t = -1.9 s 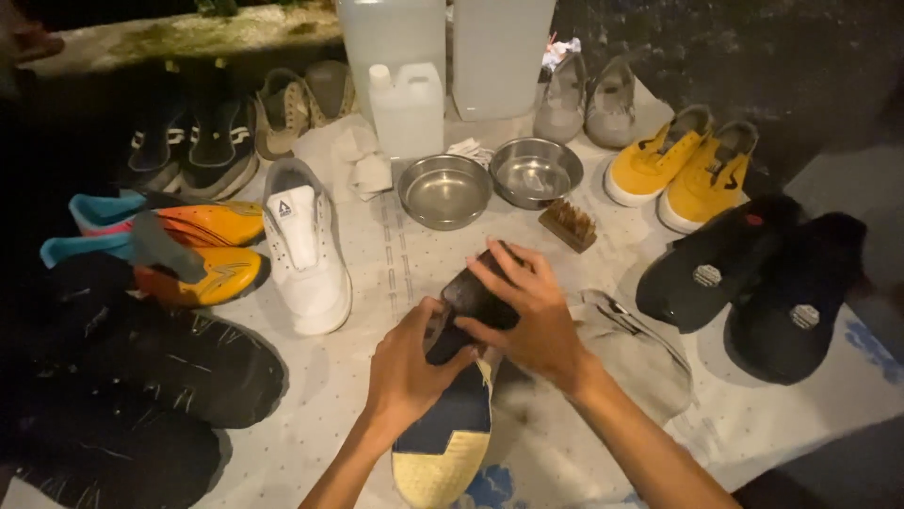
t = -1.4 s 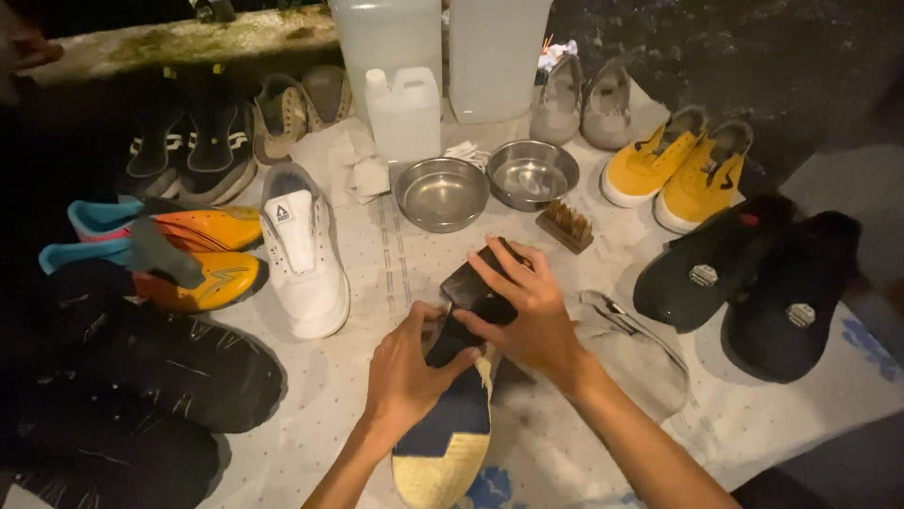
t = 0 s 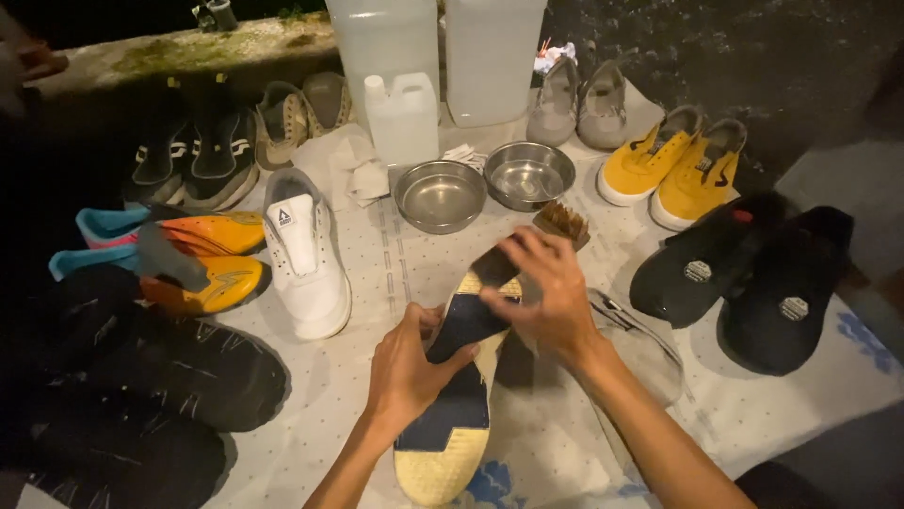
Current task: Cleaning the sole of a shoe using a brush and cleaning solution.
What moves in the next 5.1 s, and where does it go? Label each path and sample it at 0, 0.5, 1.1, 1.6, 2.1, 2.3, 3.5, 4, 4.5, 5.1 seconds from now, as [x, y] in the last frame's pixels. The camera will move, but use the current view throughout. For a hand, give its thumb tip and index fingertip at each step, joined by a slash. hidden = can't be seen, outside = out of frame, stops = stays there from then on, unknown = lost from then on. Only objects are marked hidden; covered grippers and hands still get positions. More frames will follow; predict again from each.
black-handled scrub brush: [506, 263] [504, 277] [519, 278] [511, 265] [499, 251] [496, 239] [529, 255] [531, 268] [487, 182] [443, 200]
left hand: [476, 348]/[437, 333] [476, 346]/[437, 326] [474, 346]/[438, 325] [475, 344]/[433, 333] [475, 344]/[437, 329] [474, 344]/[438, 324] [460, 330]/[423, 308] [460, 331]/[425, 299] stops
right hand: [482, 296]/[504, 242] [494, 302]/[497, 255] [513, 312]/[510, 253] [499, 300]/[504, 248] [482, 277]/[500, 231] [476, 288]/[486, 233] [553, 256]/[548, 239] [527, 307]/[559, 240] [488, 176]/[503, 147] [434, 200]/[419, 178]

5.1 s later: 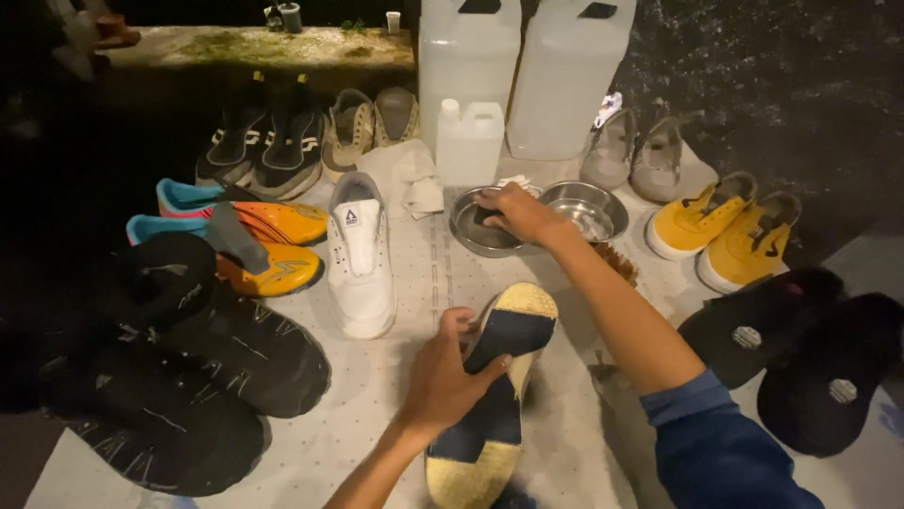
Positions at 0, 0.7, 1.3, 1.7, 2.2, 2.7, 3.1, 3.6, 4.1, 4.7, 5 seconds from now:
sneaker with navy and cream sole: [490, 396] [490, 396] [461, 381] [463, 385] [473, 397] [472, 396] [479, 402] [473, 402] [476, 410] stops
grey cloth: [633, 438] [661, 410] [636, 371] [636, 374] [609, 326] [601, 317] [655, 381] [599, 342] [603, 388] [633, 417] [585, 393]
left hand: [509, 356]/[472, 315] [518, 363]/[492, 315] [488, 357]/[470, 301] [491, 358]/[476, 301] [510, 388]/[505, 318] [510, 382]/[500, 329] [512, 381]/[516, 338] [512, 388]/[503, 341] [518, 395]/[516, 341] [510, 388]/[515, 338] [507, 390]/[511, 341]
right hand: [485, 223]/[474, 201] [650, 432]/[638, 389] [630, 417]/[615, 392] [639, 326]/[631, 324] [555, 318]/[542, 307] [541, 343]/[524, 332] [597, 410]/[579, 383] [540, 356]/[529, 342] [557, 334]/[549, 313] [612, 401]/[602, 372] [539, 342]/[529, 323]

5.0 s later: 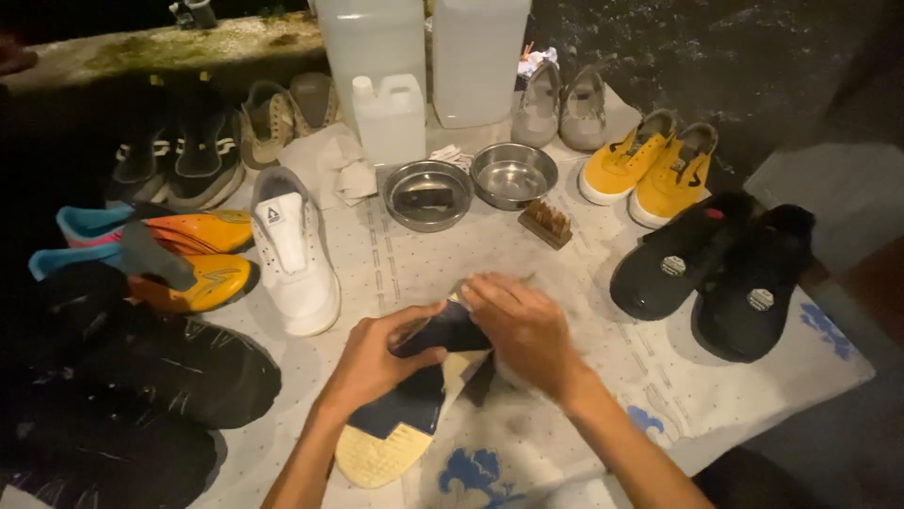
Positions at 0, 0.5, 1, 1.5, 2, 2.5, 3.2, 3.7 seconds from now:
grey cloth: [511, 346] [520, 350] [575, 375] [541, 341] [535, 354] [561, 360] [561, 392] [585, 371]
left hand: [448, 358]/[447, 310] [450, 362]/[446, 315] [454, 359]/[451, 306] [454, 357]/[450, 308] [453, 357]/[453, 304] [452, 353]/[450, 305] [435, 334]/[427, 292] [424, 315]/[414, 281]
right hand: [476, 307]/[464, 290] [472, 311]/[462, 304] [528, 326]/[514, 325] [483, 297]/[476, 303] [496, 315]/[489, 305] [552, 304]/[544, 286] [558, 357]/[551, 338] [587, 330]/[585, 311]

